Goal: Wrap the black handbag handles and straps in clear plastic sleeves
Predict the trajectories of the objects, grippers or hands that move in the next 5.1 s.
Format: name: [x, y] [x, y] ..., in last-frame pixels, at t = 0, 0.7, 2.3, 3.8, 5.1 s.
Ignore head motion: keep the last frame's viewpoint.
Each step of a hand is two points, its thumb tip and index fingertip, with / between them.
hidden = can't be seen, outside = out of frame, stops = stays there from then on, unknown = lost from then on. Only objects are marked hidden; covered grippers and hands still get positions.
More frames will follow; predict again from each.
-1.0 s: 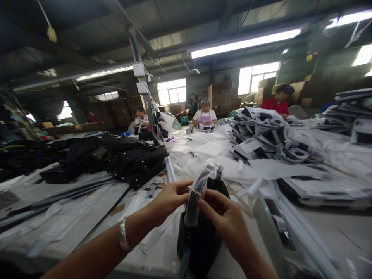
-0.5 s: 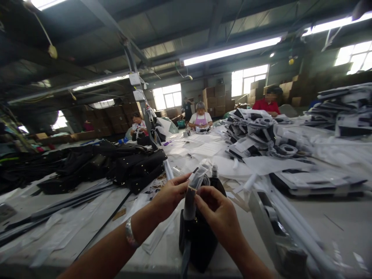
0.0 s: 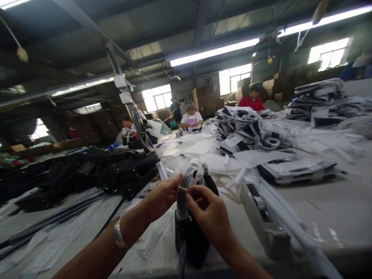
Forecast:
black handbag with plastic-wrapped handle: [195, 229] [199, 214] [198, 221] [192, 227] [193, 231]
brown cardboard strip: hidden hidden [201, 186] [179, 174] [183, 194]
left hand: [184, 175]/[189, 184] [180, 179]/[176, 169] [190, 180]/[186, 170] [190, 181]/[176, 162] [187, 190]/[189, 180]
right hand: [186, 195]/[187, 193] [221, 190]/[223, 188] [207, 192]/[206, 195] [192, 181]/[190, 181] [190, 186]/[192, 188]

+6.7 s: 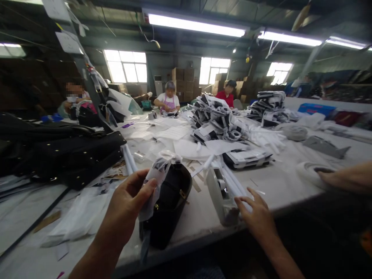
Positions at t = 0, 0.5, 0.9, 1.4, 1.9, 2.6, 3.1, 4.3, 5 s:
black handbag with plastic-wrapped handle: [167, 203] [169, 202] [171, 201] [166, 212] [160, 222] [165, 211] [161, 211] [169, 184] [171, 186]
left hand: [158, 179]/[155, 173] [157, 178]/[151, 172] [156, 180]/[150, 172] [163, 183]/[160, 176] [163, 188]/[161, 180] [163, 186]/[155, 173] [140, 191]/[141, 177] [117, 175]/[116, 171] [115, 157]/[116, 156]
right hand: [236, 197]/[237, 199] [242, 199]/[239, 199] [240, 222]/[238, 221] [185, 205]/[183, 211] [162, 186]/[169, 195] [177, 177]/[183, 160] [168, 155]/[178, 140] [180, 155]/[186, 137] [171, 153]/[173, 137]

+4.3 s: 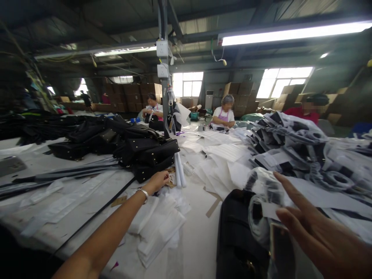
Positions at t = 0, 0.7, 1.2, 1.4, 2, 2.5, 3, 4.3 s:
black handbag with plastic-wrapped handle: [247, 240] [256, 252] outside outside outside outside outside [256, 270]
paper hang tag on string: [170, 181] [169, 178] [216, 223] [228, 251] [240, 259] outside outside [241, 253]
left hand: [170, 182]/[169, 178] [175, 166]/[174, 165] [225, 178]/[221, 173] [234, 199]/[228, 193] [264, 229]/[250, 222] [243, 239]/[231, 236] [268, 246]/[260, 247] [262, 233]/[256, 231]
right hand: [275, 205]/[279, 176] [262, 199]/[257, 170] [271, 196]/[260, 190] [263, 207]/[254, 206] [258, 231]/[250, 233] [257, 271]/[249, 273] [268, 274]/[242, 251] [259, 228]/[253, 230]

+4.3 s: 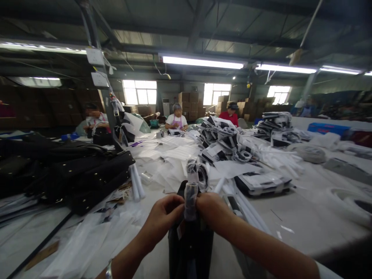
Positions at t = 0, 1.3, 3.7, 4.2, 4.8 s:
black handbag with plastic-wrapped handle: [191, 236] [195, 252] [201, 241] [198, 242] [196, 238]
paper hang tag on string: [181, 230] [233, 244] hidden outside outside
left hand: [188, 206]/[188, 207] [194, 220]/[192, 206] unknown
right hand: [195, 205]/[193, 209] [224, 226]/[217, 223] [204, 208]/[200, 209] [201, 212]/[198, 208] [219, 234]/[216, 228]

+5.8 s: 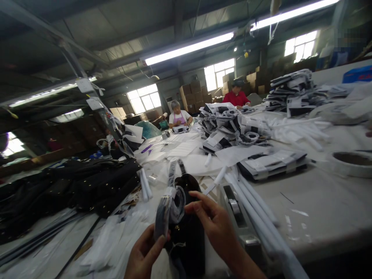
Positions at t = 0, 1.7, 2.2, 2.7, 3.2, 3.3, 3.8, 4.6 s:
black handbag with plastic-wrapped handle: [186, 229] [174, 140] stops
black handbag with gold clasp: hidden [109, 173] [108, 166] [142, 176] [176, 233] [177, 234] [174, 217] [163, 245]
left hand: [165, 234]/[166, 228] [130, 162]/[127, 160] [108, 169]/[107, 170] [118, 195]/[132, 182] [153, 261]/[169, 251] [158, 270]/[172, 261] [147, 235]/[155, 214] [129, 246]/[129, 229]

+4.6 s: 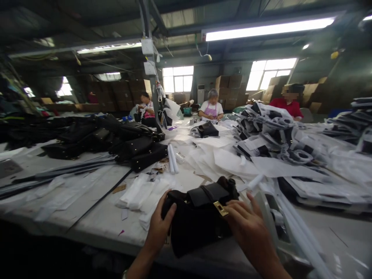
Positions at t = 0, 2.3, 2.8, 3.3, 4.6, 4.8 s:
black handbag with gold clasp: [199, 217] hidden hidden [202, 241] [222, 238] [224, 235]
black strap in clear plastic sleeve: hidden [86, 164] [83, 139] [121, 145] [205, 213] [219, 210]
left hand: [175, 204]/[172, 191] [110, 164]/[108, 163] [96, 135]/[92, 142] [122, 143]/[116, 159] [216, 225]/[215, 214] [231, 219]/[228, 214]

